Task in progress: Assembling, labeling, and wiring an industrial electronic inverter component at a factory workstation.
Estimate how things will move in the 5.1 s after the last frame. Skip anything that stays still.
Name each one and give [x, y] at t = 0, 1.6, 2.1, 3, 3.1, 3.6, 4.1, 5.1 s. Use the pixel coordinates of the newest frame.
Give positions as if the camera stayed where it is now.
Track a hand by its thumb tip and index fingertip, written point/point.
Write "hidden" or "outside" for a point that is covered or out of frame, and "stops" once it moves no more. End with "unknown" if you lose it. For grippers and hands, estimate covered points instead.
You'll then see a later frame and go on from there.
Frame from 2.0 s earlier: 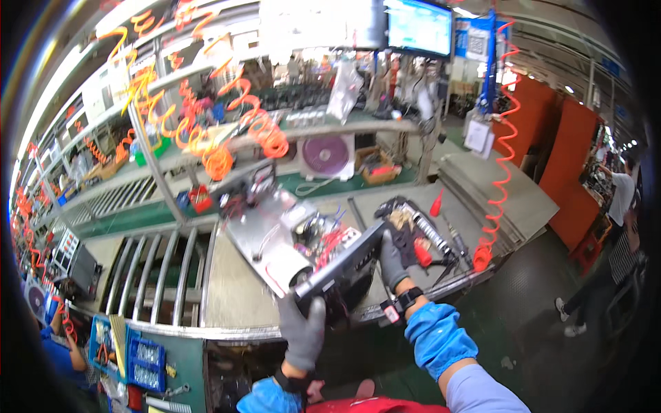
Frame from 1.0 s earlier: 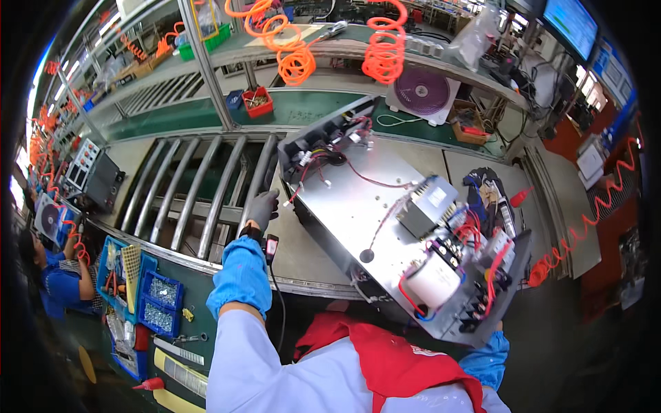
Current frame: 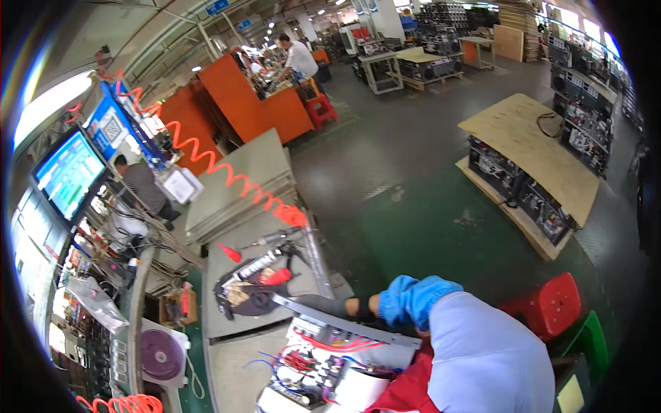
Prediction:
open gray inverter chassis with wiring: [336, 372] [556, 178] [564, 184] [563, 175] [558, 178] [554, 171] [564, 142] [564, 149]
left hand: [282, 268]/[281, 266] [536, 175]/[532, 172] [544, 182]/[540, 179] [546, 169]/[541, 170] [537, 169]/[532, 170] [544, 149]/[541, 152] [533, 134]/[535, 143] [529, 135]/[528, 134]
right hand: [288, 298]/[287, 312] [599, 161]/[596, 164] [606, 189]/[603, 189] [595, 190]/[591, 191] [591, 199]/[587, 200] [555, 200]/[550, 201] [584, 132]/[587, 130] [596, 151]/[597, 152]

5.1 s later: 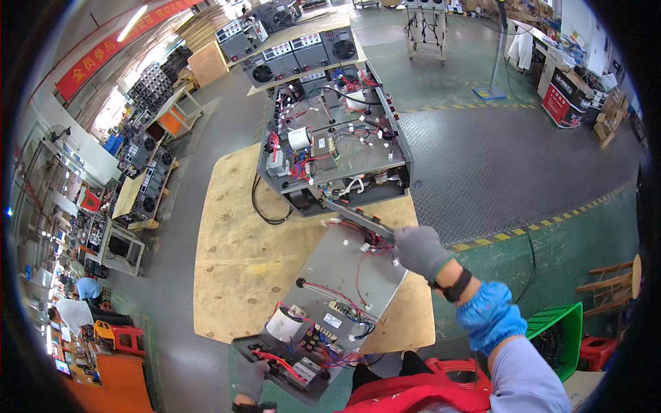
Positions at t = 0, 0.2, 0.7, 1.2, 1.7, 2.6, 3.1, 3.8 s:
open gray inverter chassis with wiring: [330, 299] [330, 276] [335, 263] [324, 267] [345, 256] [329, 260] [334, 237] [332, 217]
left hand: [265, 364]/[261, 355] [249, 314]/[244, 307] [247, 298]/[251, 292] [298, 369]/[300, 371] [176, 326]/[176, 325] [251, 285]/[250, 279] [251, 228]/[250, 225] [257, 227]/[257, 217]
right hand: [399, 247]/[402, 242] [417, 252]/[423, 249] [443, 281]/[447, 273] [393, 270]/[388, 274] [414, 264]/[410, 267] [401, 271]/[402, 267] [394, 279]/[394, 274] [406, 248]/[406, 242]

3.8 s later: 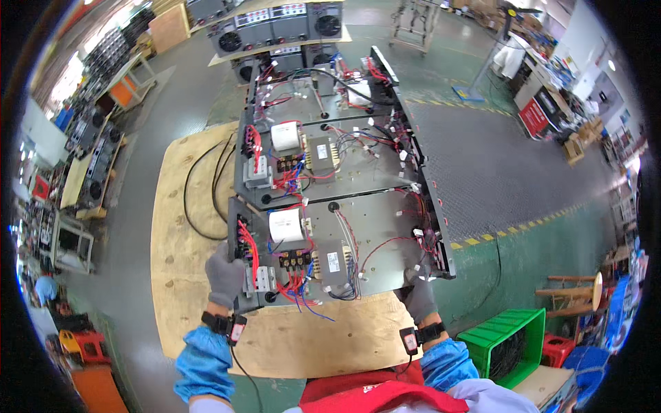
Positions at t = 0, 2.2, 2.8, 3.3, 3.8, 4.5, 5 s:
open gray inverter chassis with wiring: [336, 248] [361, 241] stops
left hand: [237, 259]/[235, 243] [389, 394]/[382, 397] outside outside outside outside outside
right hand: [407, 274]/[407, 266] outside outside outside outside outside outside

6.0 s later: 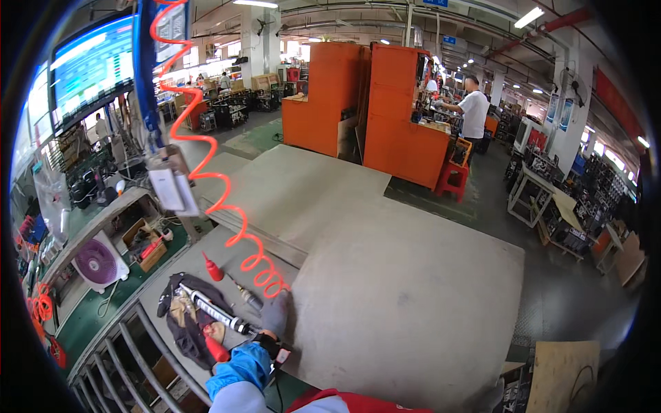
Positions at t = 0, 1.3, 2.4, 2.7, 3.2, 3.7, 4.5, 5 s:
gray square pallet board: [408, 305] [308, 191] [308, 191] [308, 191] [308, 191] [308, 191] [308, 191] hidden
left hand: [282, 300]/[281, 297] outside unknown
right hand: [498, 368]/[492, 366] [332, 332]/[337, 336] outside outside outside outside [158, 410]/[157, 402] unknown

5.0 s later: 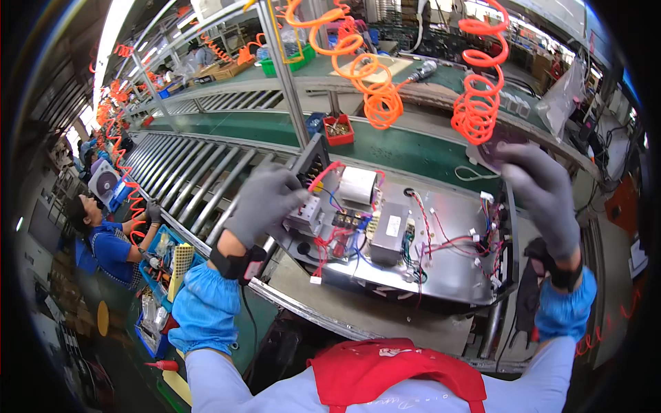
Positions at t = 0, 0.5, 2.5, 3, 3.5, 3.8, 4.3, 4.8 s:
left hand: [306, 198]/[298, 192] [321, 196]/[311, 194] [308, 186]/[309, 180] [317, 189]/[308, 180] [315, 189]/[309, 181] stops
right hand: [509, 179]/[501, 162] [348, 167]/[342, 160] [339, 160]/[338, 157] [330, 157]/[328, 150] [331, 163]/[330, 159] [329, 163]/[326, 160] [346, 176]/[341, 171] [330, 159]/[326, 155]

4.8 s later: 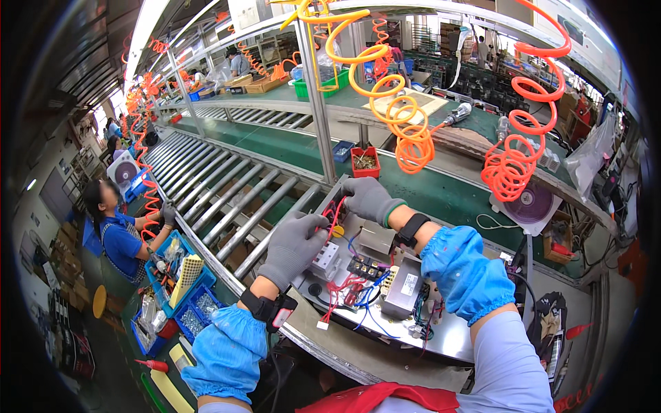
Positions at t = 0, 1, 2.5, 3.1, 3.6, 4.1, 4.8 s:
left hand: [324, 235]/[324, 223] [322, 234]/[322, 224] [320, 237]/[316, 221] [319, 237]/[316, 220] [319, 233]/[314, 212] [313, 231]/[307, 217] [319, 228]/[315, 219]
right hand: [346, 202]/[343, 196] [336, 223]/[342, 217] [333, 221]/[331, 213] [333, 218]/[330, 212] [330, 218]/[340, 213] [343, 211]/[341, 202] [351, 206]/[347, 196]

